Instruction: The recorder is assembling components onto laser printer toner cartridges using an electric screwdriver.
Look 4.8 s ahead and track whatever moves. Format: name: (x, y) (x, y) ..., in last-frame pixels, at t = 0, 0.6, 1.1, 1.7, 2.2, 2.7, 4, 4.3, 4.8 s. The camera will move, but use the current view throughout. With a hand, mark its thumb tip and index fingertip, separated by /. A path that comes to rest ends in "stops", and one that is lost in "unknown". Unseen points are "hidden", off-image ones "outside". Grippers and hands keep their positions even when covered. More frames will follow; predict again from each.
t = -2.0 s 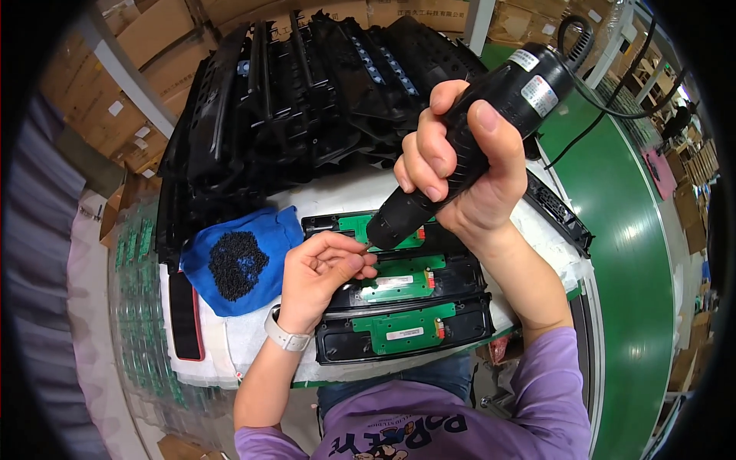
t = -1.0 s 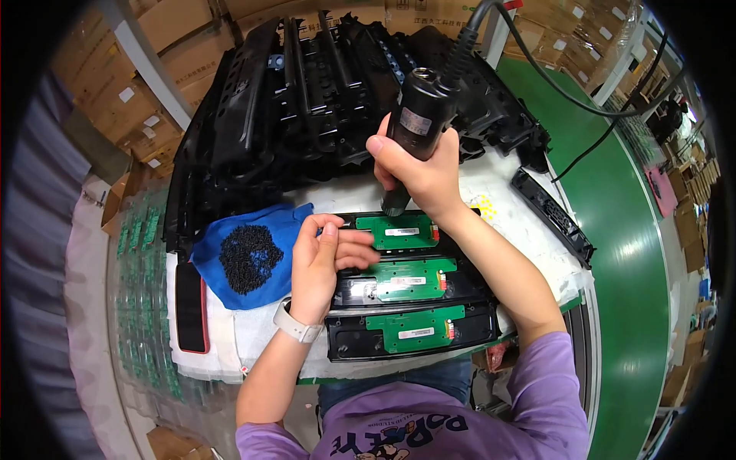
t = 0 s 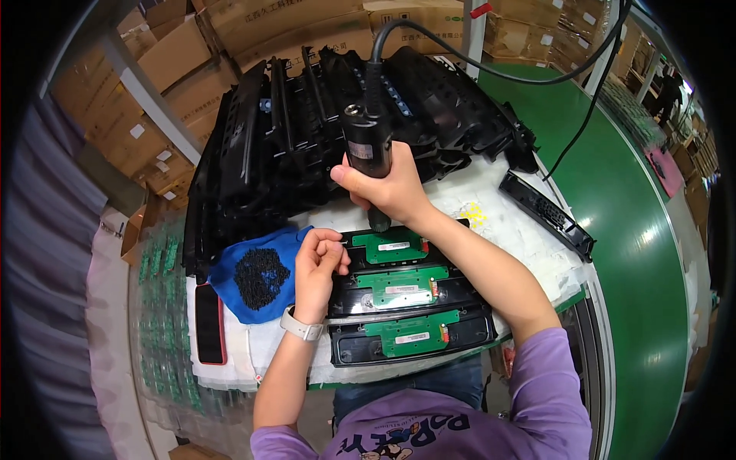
black electric screwdriver: (370, 161) (441, 161) (428, 168) (344, 174) (328, 177) (412, 160) (441, 167) stops
left hand: (338, 239)/(341, 237) (358, 255)/(358, 255) (354, 254)/(356, 254) (262, 275)/(252, 271) (258, 265)/(257, 263) (312, 244)/(320, 247) (372, 271)/(373, 264) (374, 276)/(371, 274) (377, 279)/(381, 267)
right hand: (335, 175)/(348, 178) (449, 122)/(416, 132) (442, 125)/(415, 134) (309, 188)/(317, 182) (297, 187)/(313, 194) (378, 163)/(367, 153) (448, 124)/(410, 132) (431, 127)/(408, 143) (447, 119)/(410, 128)

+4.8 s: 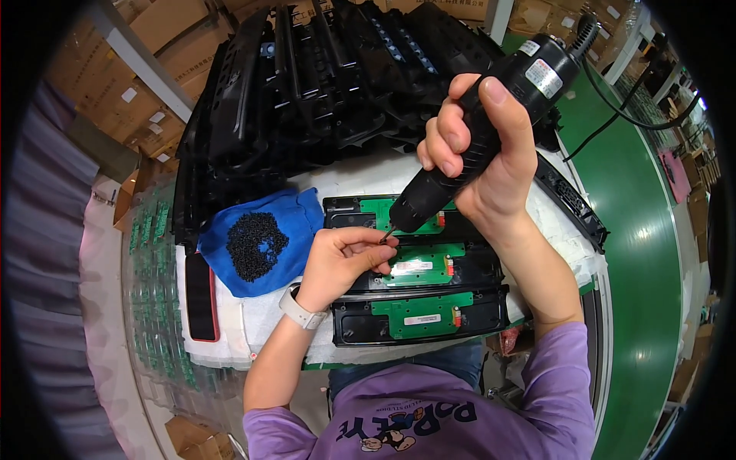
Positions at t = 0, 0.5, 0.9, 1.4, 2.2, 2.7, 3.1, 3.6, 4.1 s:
black electric screwdriver: (481, 133) (480, 139) (506, 125) (467, 118) (444, 141) (483, 165) (482, 163) (482, 150) (523, 131)
left hand: (388, 252)/(392, 239) (392, 251)/(398, 243) (388, 247)/(394, 246) (362, 228)/(374, 230) (364, 229)/(370, 232) (378, 244)/(380, 239) (379, 249)/(380, 243) (380, 251)/(378, 245) (351, 228)/(358, 221)
right hand: (498, 79)/(452, 82) (494, 85)/(457, 98) (505, 86)/(476, 98) (432, 115)/(430, 117) (395, 170)/(409, 158) (519, 166)/(450, 137) (505, 161)/(446, 136) (510, 105)/(460, 106) (506, 108)/(496, 105)

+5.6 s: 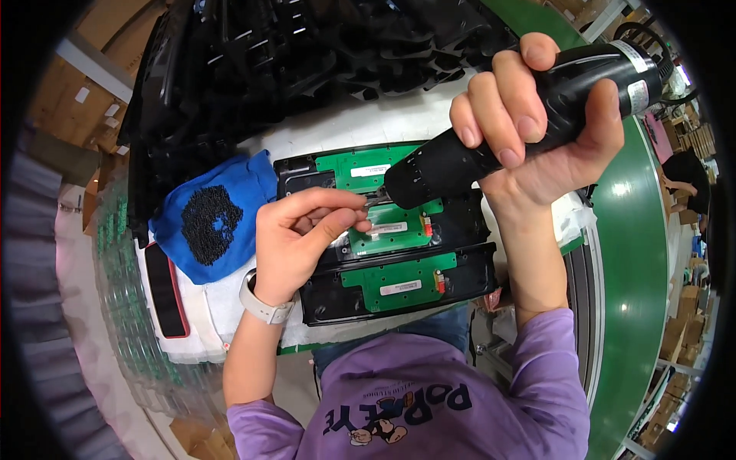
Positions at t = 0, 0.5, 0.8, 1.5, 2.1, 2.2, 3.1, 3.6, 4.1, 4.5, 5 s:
black electric screwdriver: (523, 124) (501, 150) (544, 215) (528, 296) (609, 236) (614, 228) (516, 119) (551, 127) (590, 137) (562, 153) (520, 146)
black panel with green circuit board: (368, 171) (368, 171) (368, 171) (368, 171) (368, 171) (368, 171) (383, 130) hidden hidden hidden hidden
black panel with green circuit board: (386, 229) (386, 229) (386, 229) (393, 226) (384, 223) (387, 215) (356, 164) (381, 141) (371, 139) stops
black panel with green circuit board: (399, 284) (399, 284) (399, 284) (399, 284) (399, 284) (399, 284) (399, 284) (399, 284) (410, 251) (410, 194) (398, 192)
left hand: (350, 215)/(359, 202) (360, 222)/(363, 203) (382, 257)/(389, 218) (381, 254)/(382, 222) (377, 243)/(371, 214) (376, 229)/(368, 206) (360, 129)/(363, 141) (347, 190)/(343, 140) (387, 297)/(410, 255) (392, 235)/(409, 201) (397, 229)/(403, 192)
right hand: (621, 98)/(542, 46) (607, 91)/(510, 56) (603, 262)/(529, 188) (476, 365)/(468, 310) (667, 268)/(642, 228) (664, 248)/(642, 216) (492, 91)/(473, 90) (542, 100)/(517, 90) (569, 101)/(548, 89) (551, 122)/(536, 114) (503, 132)/(524, 113)

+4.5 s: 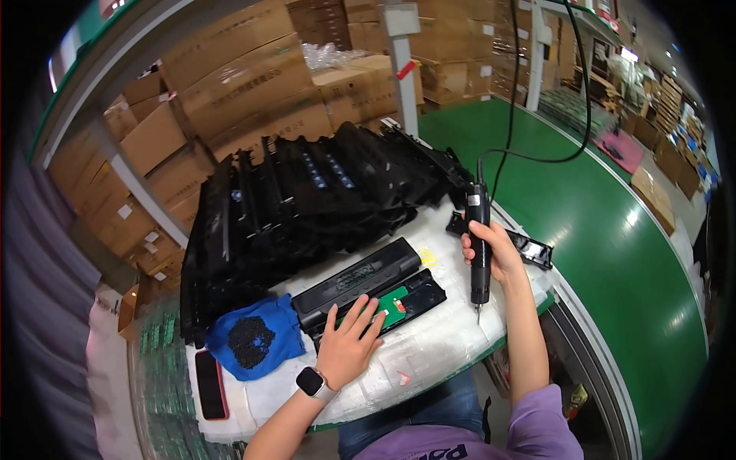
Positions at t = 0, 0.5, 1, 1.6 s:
black electric screwdriver: (480, 244) (465, 250) (450, 265) (425, 291)
black panel with green circuit board: (385, 310) (377, 310) (375, 305) (360, 315)
left hand: (379, 341)/(384, 315) (382, 337)/(380, 310) (382, 329)/(376, 306) (368, 336)/(367, 318)
right hand: (472, 223)/(467, 221) (454, 244)/(471, 220) (317, 167)/(331, 144) (317, 150)/(344, 140)

